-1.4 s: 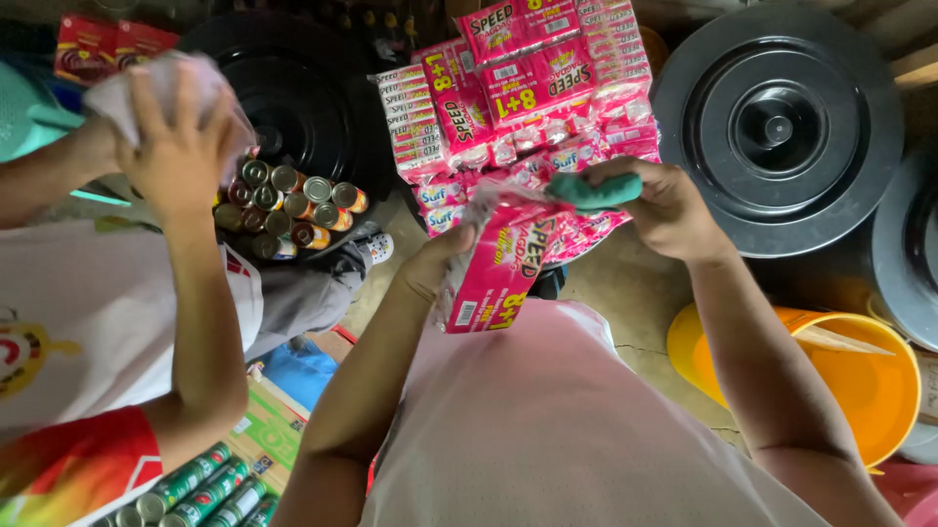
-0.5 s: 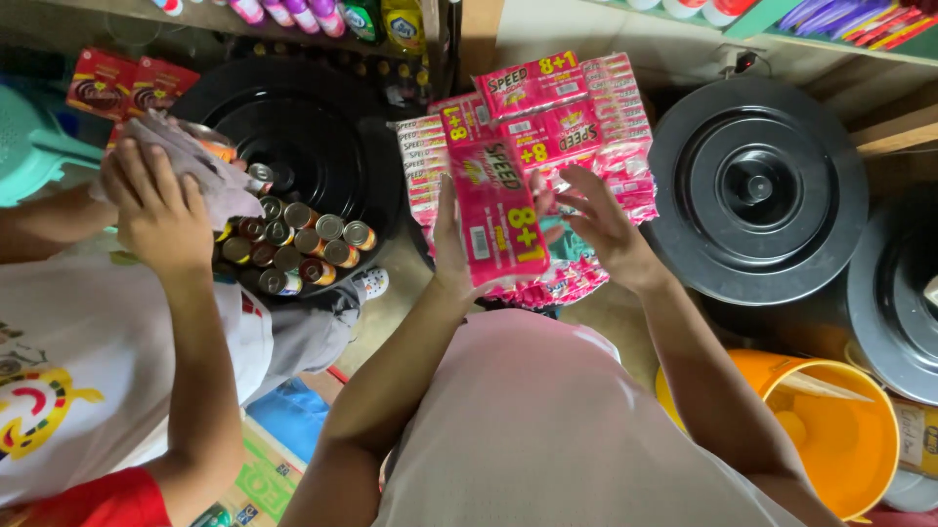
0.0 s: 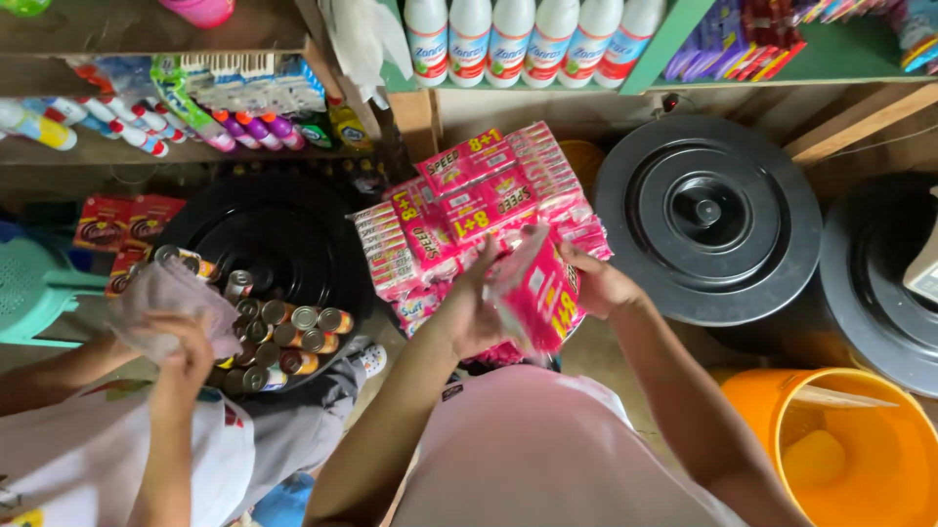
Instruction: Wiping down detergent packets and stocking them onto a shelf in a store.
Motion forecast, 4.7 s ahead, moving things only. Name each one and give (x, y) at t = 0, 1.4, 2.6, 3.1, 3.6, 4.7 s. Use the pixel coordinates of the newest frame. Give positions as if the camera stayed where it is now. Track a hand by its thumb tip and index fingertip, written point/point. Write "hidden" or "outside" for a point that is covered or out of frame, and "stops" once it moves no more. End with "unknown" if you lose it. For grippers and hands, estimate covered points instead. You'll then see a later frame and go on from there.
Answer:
pink Speed detergent pack: (533, 293) outside outside outside outside hidden
left hand: (482, 241)/(539, 258) outside outside outside outside (499, 256)/(510, 229)
right hand: (560, 250)/(525, 237) outside outside outside (617, 96)/(613, 85) (521, 285)/(530, 238)

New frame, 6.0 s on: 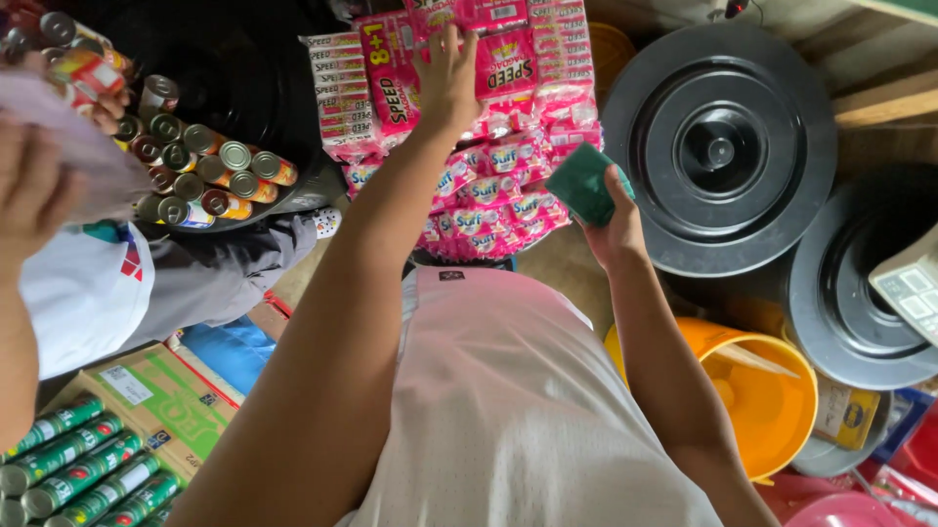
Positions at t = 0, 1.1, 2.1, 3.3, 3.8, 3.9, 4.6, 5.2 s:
green cleaning cloth: (588, 183) (566, 130) (489, 169) (486, 144) (484, 108) (497, 79) (508, 121) (496, 155)
pink Speed detergent pack: (484, 66) (468, 165) (479, 157) (474, 165) (481, 157) (487, 153) (482, 143) (465, 143)
left hand: (482, 108)/(468, 28) (424, 141)/(474, 145) (429, 130)/(492, 131) (428, 135)/(480, 136) (426, 117)/(485, 125) (438, 122)/(494, 128) (420, 95)/(489, 97) (425, 95)/(479, 94)
right hand: (610, 169)/(590, 160) (570, 128)/(535, 114) (472, 242)/(471, 166) (484, 178)/(474, 145) (481, 153)/(467, 117) (494, 116)/(480, 75) (500, 156)/(509, 109) (490, 189)/(484, 152)

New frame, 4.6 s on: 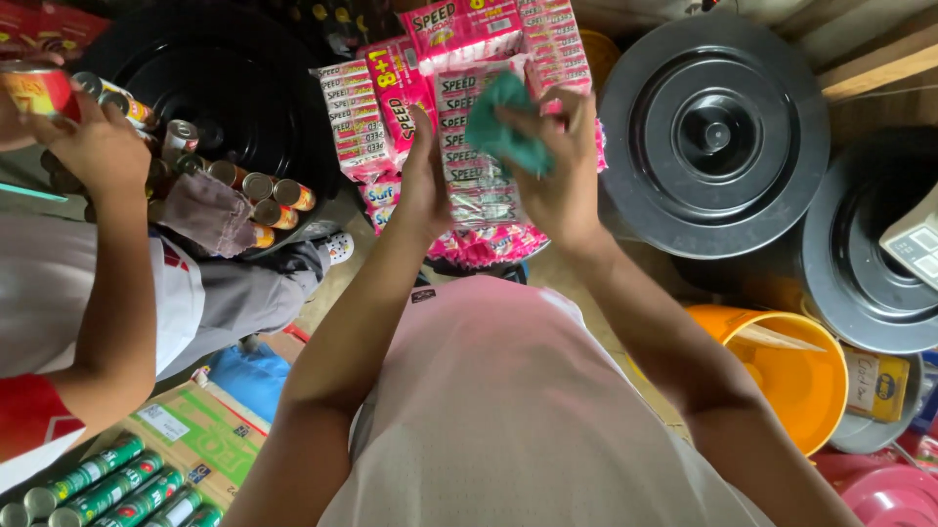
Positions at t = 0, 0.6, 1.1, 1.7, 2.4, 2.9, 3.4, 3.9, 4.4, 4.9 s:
green cleaning cloth: (504, 123) (496, 154) (516, 87) (530, 124) (463, 211) (449, 216) (478, 175) (562, 101) (563, 82) (560, 189)
pink Speed detergent pack: (482, 146) (466, 148) (484, 157) (484, 133) (474, 124) (464, 125) (467, 121) (471, 133) (482, 120) (457, 104)
left hand: (420, 109)/(484, 105) (425, 109)/(475, 103) (446, 108)/(504, 113) (503, 150)/(518, 135) (416, 109)/(461, 116) (406, 107)/(477, 99) (421, 105)/(481, 93) (438, 119)/(483, 112) (429, 97)/(476, 86) (391, 95)/(463, 66)
right hand: (500, 157)/(503, 111) (494, 187)/(485, 151) (513, 128)/(517, 80) (527, 152)/(531, 111) (471, 237)/(464, 195) (451, 242)/(450, 202) (482, 208)/(480, 167) (540, 127)/(564, 92) (537, 112)/(542, 93) (610, 176)/(554, 163)

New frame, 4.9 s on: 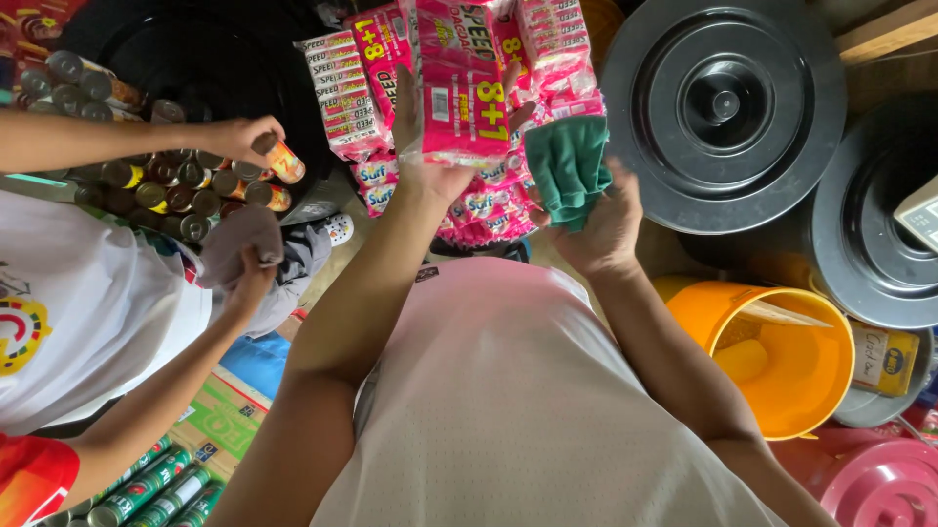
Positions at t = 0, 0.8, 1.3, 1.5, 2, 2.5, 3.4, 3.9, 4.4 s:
green cleaning cloth: (567, 168) (525, 169) (560, 181) (620, 118) (592, 169) (577, 157) (556, 159) (548, 160) (548, 160)
pink Speed detergent pack: (460, 81) (472, 109) (468, 111) (479, 154) (459, 207) (435, 186) (496, 195) (561, 146) (508, 123)
left hand: (392, 72)/(465, 39) (436, 80)/(482, 70) (422, 97)/(460, 83) (428, 127)/(467, 109) (448, 179)/(494, 143) (382, 150)/(446, 128) (458, 143)/(520, 163) (551, 230)/(536, 143) (501, 160)/(489, 113)
right hand: (619, 153)/(561, 141) (531, 193)/(514, 162) (575, 197)/(555, 171) (602, 133)/(617, 108) (602, 188)/(574, 172) (579, 174)/(556, 150) (564, 129)/(515, 103) (594, 135)/(544, 125) (544, 216)/(574, 115)

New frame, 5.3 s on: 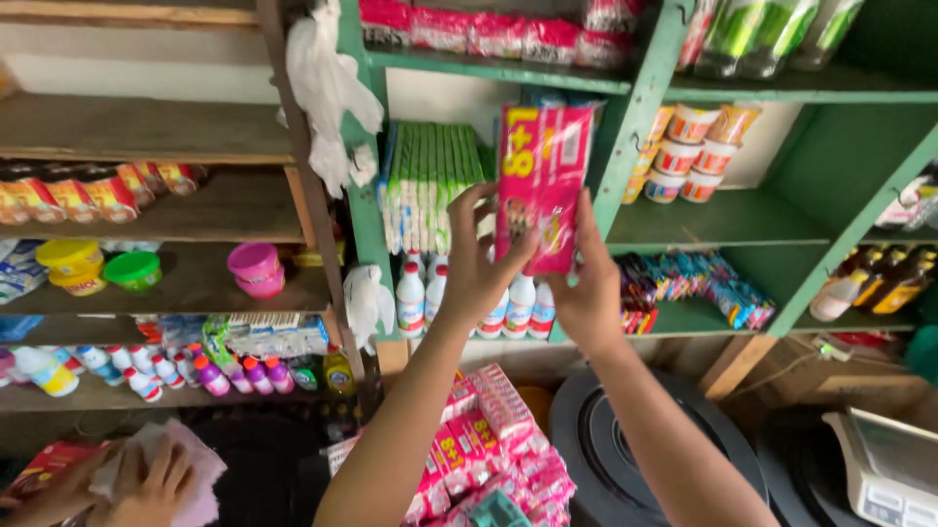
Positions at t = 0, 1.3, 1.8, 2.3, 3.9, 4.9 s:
green cleaning cloth: (498, 511) (498, 511) (498, 511) (498, 511) (489, 452) (433, 419)
pink Speed detergent pack: (542, 187) outside outside hidden hidden hidden
pink Speed detergent pack: (453, 400) (453, 400) (453, 400) (453, 400) hidden (416, 452)
left hand: (534, 237)/(494, 189) outside (526, 1)/outside (530, 161)/(529, 160) unknown
right hand: (541, 268)/(587, 191) outside (601, 35)/outside (575, 444)/(568, 431) (509, 457)/(491, 450) (446, 440)/(437, 397)

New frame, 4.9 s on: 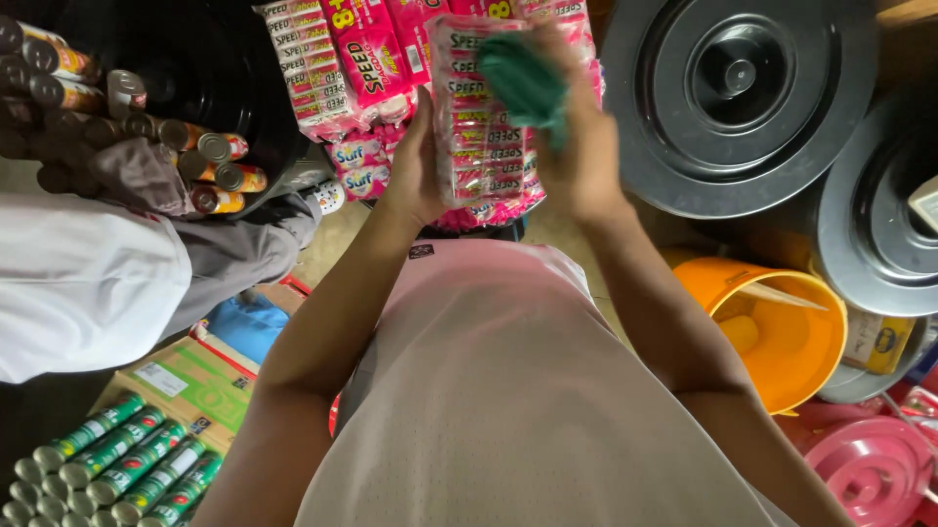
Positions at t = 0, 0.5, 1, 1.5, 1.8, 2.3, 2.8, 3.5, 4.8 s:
green cleaning cloth: (523, 83) (523, 67) (474, 62) (395, 75) (374, 154) (398, 161) (438, 162) (448, 208) (420, 112)
pink Speed detergent pack: (484, 114) (511, 128) (485, 104) (434, 89) (412, 65) (411, 87) (427, 113) (446, 134) (416, 140)
left hand: (416, 91)/(475, 79) (464, 112)/(506, 102) (429, 83)/(477, 81) (377, 69)/(426, 65) (358, 64)/(411, 58) (343, 80)/(427, 73) (383, 102)/(447, 84) (387, 140)/(458, 134) (354, 109)/(413, 102)
right hand: (535, 121)/(542, 48) (551, 121)/(518, 59) (515, 116)/(464, 50) (447, 129)/(386, 65) (445, 180)/(364, 159) (451, 181)/(393, 155) (467, 217)/(442, 138) (487, 234)/(441, 220) (436, 169)/(412, 108)

